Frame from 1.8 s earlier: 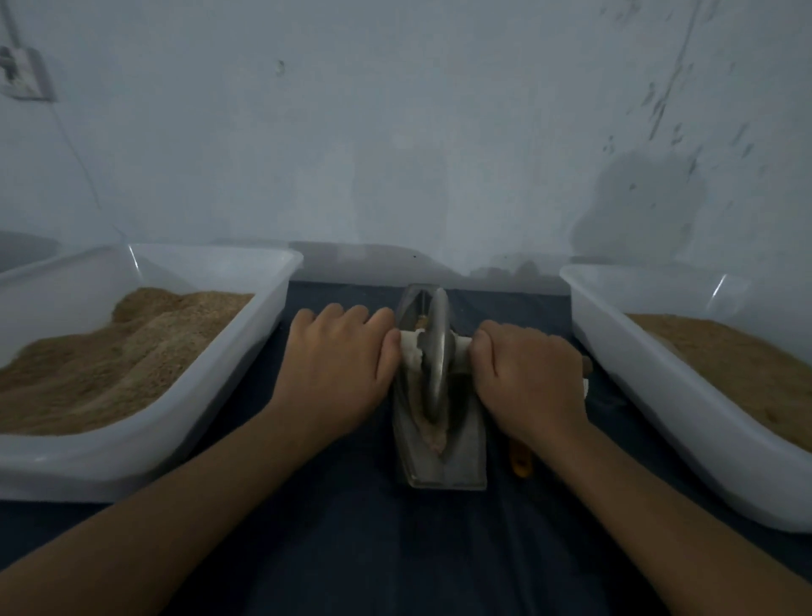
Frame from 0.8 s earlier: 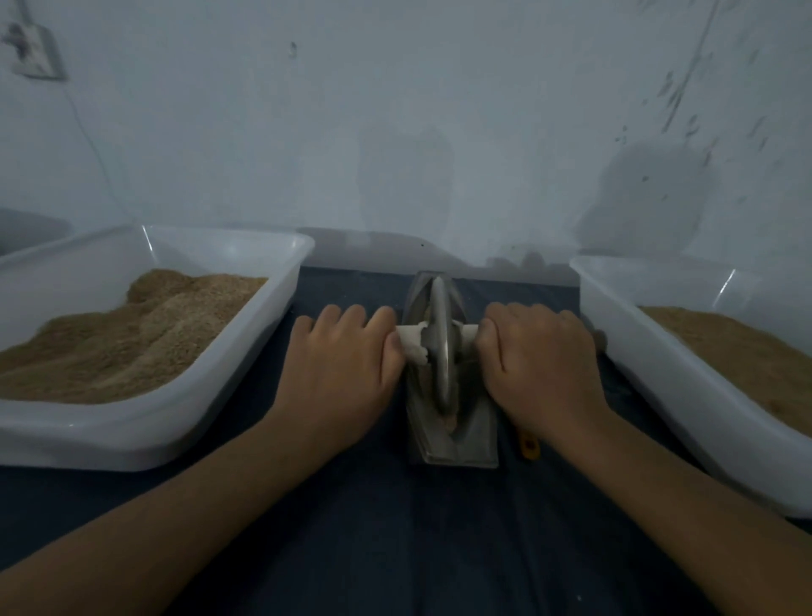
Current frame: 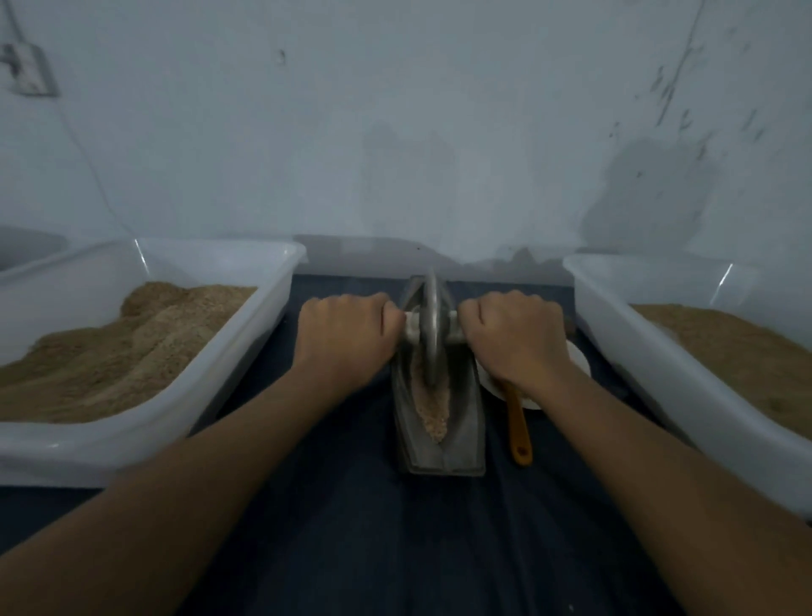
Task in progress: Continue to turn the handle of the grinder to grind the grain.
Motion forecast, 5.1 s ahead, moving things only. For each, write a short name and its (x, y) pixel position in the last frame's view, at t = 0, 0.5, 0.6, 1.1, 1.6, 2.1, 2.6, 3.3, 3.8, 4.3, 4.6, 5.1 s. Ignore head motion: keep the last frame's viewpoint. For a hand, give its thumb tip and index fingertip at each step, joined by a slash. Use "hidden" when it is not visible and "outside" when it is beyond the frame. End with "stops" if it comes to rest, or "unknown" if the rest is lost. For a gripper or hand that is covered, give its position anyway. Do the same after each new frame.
metal grinding wheel with axle handles: (431, 328) (428, 346) (429, 335) (429, 318) (428, 350) (434, 314) (431, 344) (429, 320) (430, 340) (428, 339) (430, 315) (431, 337)
left hand: (381, 310)/(372, 326) (376, 330)/(364, 351) (379, 315)/(364, 339) (375, 307)/(365, 326) (373, 341)/(361, 357) (376, 302)/(369, 317) (378, 327)/(366, 349) (376, 309)/(366, 327) (377, 323)/(366, 346) (378, 322)/(365, 343) (378, 301)/(370, 315) (381, 316)/(366, 341)
right hand: (473, 299)/(489, 332) (480, 315)/(492, 348) (479, 311)/(493, 342) (465, 288)/(484, 320) (482, 320)/(492, 346) (468, 287)/(485, 312) (482, 316)/(493, 348) (464, 286)/(485, 320) (480, 310)/(490, 344) (477, 309)/(490, 342) (461, 286)/(481, 313) (480, 314)/(493, 348)

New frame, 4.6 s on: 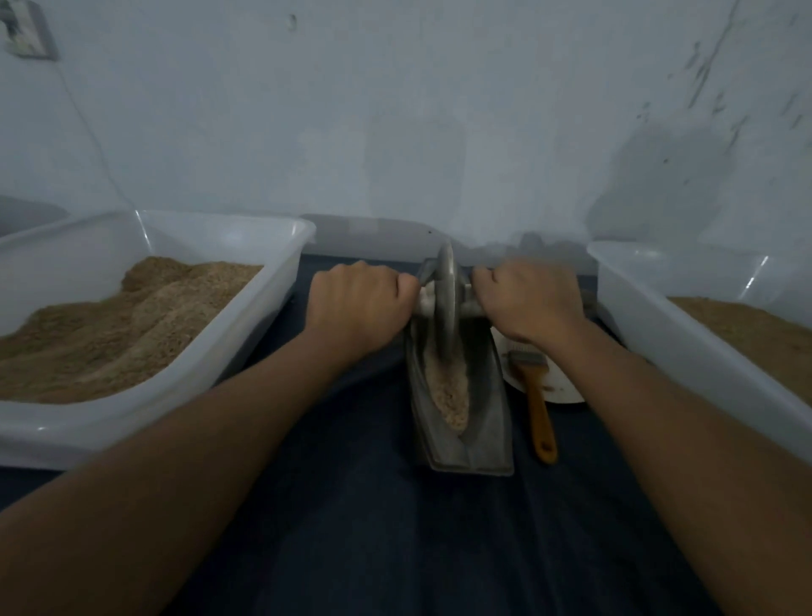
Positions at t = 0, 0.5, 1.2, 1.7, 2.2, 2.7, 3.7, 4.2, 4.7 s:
metal grinding wheel with axle handles: (447, 300) (450, 322) (448, 311) (452, 302) (451, 332) (452, 299) (448, 321) (451, 306) (449, 321)
left hand: (392, 283)/(383, 297) (397, 298)/(380, 325) (398, 294)/(380, 312) (402, 281)/(397, 289) (394, 309)/(376, 336) (408, 262)/(383, 289) (391, 299)/(377, 330) (396, 289)/(389, 298) (392, 298)/(376, 323)
right hand: (481, 269)/(501, 299) (503, 299)/(515, 336) (490, 276)/(507, 315) (488, 271)/(506, 304) (507, 301)/(514, 339) (489, 270)/(504, 299) (498, 295)/(513, 332) (492, 272)/(504, 307) (499, 294)/(510, 328)

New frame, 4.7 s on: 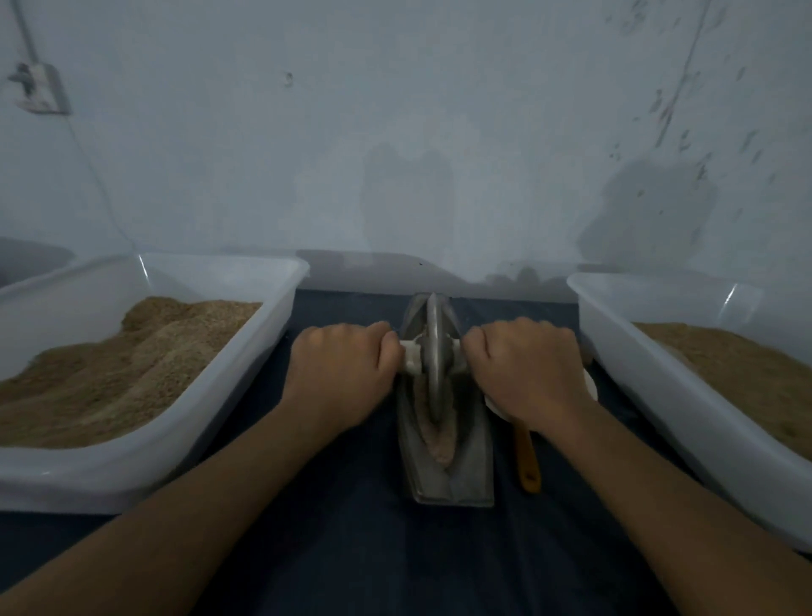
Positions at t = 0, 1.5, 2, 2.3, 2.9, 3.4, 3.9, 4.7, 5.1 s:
metal grinding wheel with axle handles: (435, 356) (429, 371) (445, 375) (441, 338) (444, 367) (445, 381) (431, 332) (442, 366) (439, 322)
left hand: (381, 335)/(366, 359) (386, 356)/(379, 374) (387, 343)/(380, 356) (393, 306)/(382, 331) (397, 332)/(386, 337) (392, 354)/(377, 327) (391, 306)/(382, 321) (398, 348)/(383, 316) (401, 285)/(389, 278)
right hand: (481, 330)/(494, 361) (477, 335)/(490, 380) (491, 348)/(494, 384) (479, 310)/(490, 343) (479, 339)/(493, 375) (494, 349)/(491, 343) (467, 293)/(484, 323) (484, 335)/(485, 338) (476, 294)/(484, 327)

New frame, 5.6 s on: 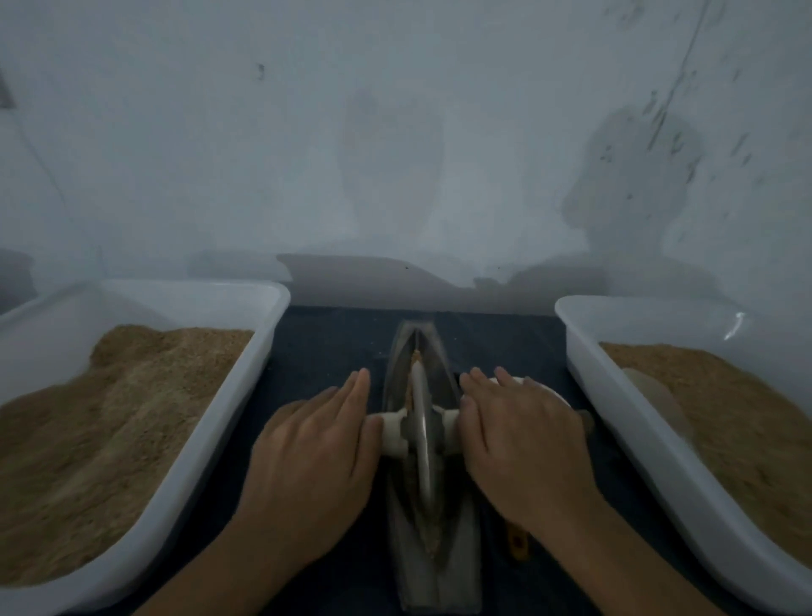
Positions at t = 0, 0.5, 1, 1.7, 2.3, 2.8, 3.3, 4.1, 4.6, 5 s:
metal grinding wheel with axle handles: (422, 431) (428, 436) (433, 369) (425, 372) (421, 355) (421, 402) (427, 448) (423, 439) (430, 417) (419, 363)
left hand: (370, 414)/(361, 374) (367, 417)/(363, 377) (375, 343)/(370, 363) (373, 348)/(365, 366) (367, 338)/(367, 350) (373, 380)/(367, 390) (368, 432)/(361, 388) (378, 430)/(366, 387) (381, 399)/(366, 369) (385, 332)/(380, 308)
right hand: (471, 395)/(466, 382) (481, 406)/(479, 393) (475, 351)/(478, 382) (466, 347)/(466, 379) (466, 327)/(464, 350) (461, 365)/(457, 351) (474, 417)/(470, 378) (467, 406)/(461, 377) (469, 387)/(459, 386) (462, 332)/(463, 336)

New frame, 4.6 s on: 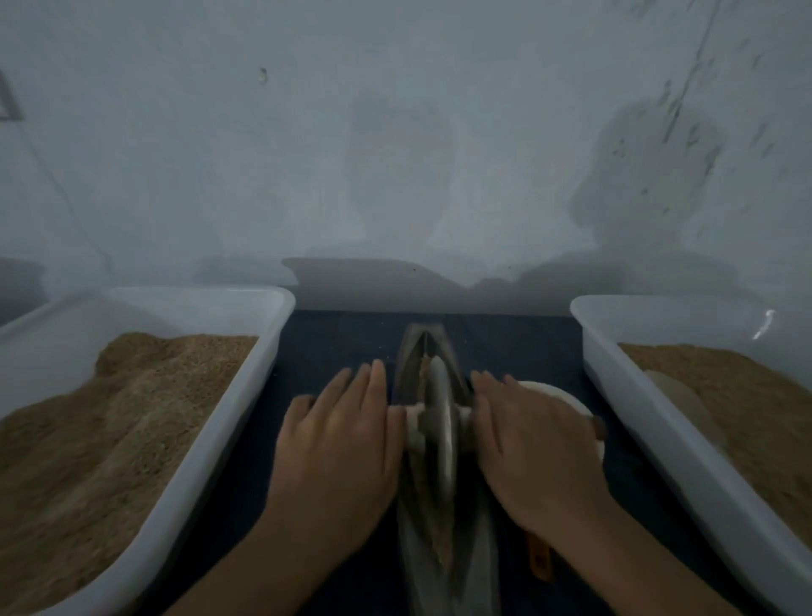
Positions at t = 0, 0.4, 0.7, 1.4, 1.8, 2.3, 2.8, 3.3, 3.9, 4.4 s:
metal grinding wheel with axle handles: (441, 427) (428, 369) (435, 426) (444, 429) (425, 369) (430, 456) (432, 426) (435, 365) (433, 359) (432, 429)
left hand: (389, 408)/(373, 375) (392, 337)/(387, 311) (389, 418)/(375, 371) (399, 420)/(377, 363) (396, 346)/(376, 335) (395, 470)/(361, 405) (377, 409)/(372, 393) (390, 336)/(382, 359) (396, 331)/(381, 319) (397, 414)/(380, 378)
right hand: (482, 395)/(471, 393) (473, 335)/(474, 339) (477, 397)/(474, 381) (487, 400)/(481, 385) (473, 333)/(472, 365) (479, 424)/(476, 390) (472, 399)/(470, 389) (470, 342)/(477, 372) (466, 330)/(473, 359) (473, 390)/(473, 388)

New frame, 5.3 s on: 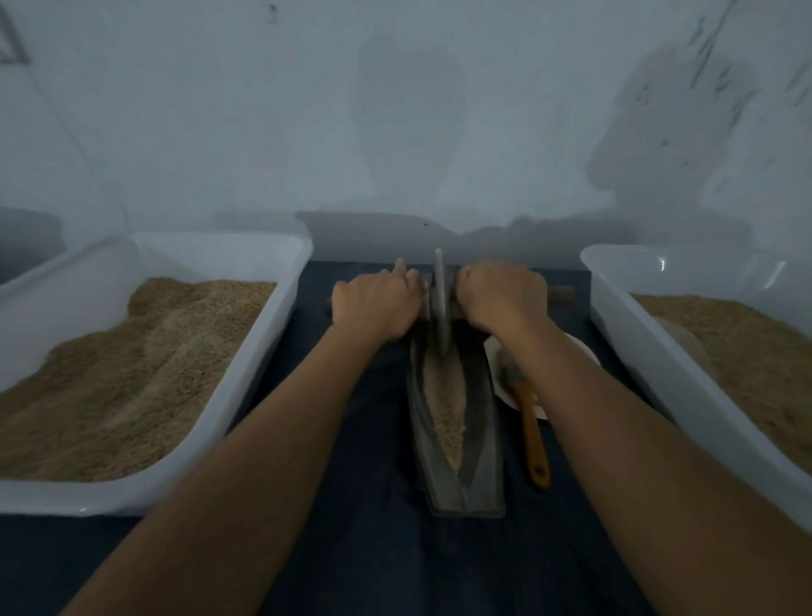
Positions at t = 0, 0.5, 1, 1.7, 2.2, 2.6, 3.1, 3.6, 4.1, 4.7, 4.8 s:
metal grinding wheel with axle handles: (440, 300) (455, 358) (456, 374) (458, 375) (435, 314) (444, 349) (462, 381) (436, 320) (443, 313) (439, 348) (446, 320)
left hand: (406, 274)/(398, 270) (423, 329)/(413, 294) (415, 364)/(398, 320) (422, 361)/(402, 321) (407, 297)/(398, 303) (413, 330)/(401, 308) (412, 366)/(403, 322) (403, 298)/(398, 311) (407, 288)/(393, 279) (406, 325)/(401, 310) (411, 292)/(403, 296)
right hand: (473, 269)/(477, 299) (484, 327)/(481, 322) (494, 348)/(490, 331) (493, 352)/(484, 324) (473, 276)/(476, 312) (475, 315)/(468, 315) (503, 357)/(498, 331) (472, 291)/(475, 315) (475, 282)/(474, 294) (470, 317)/(469, 303) (478, 286)/(479, 282)

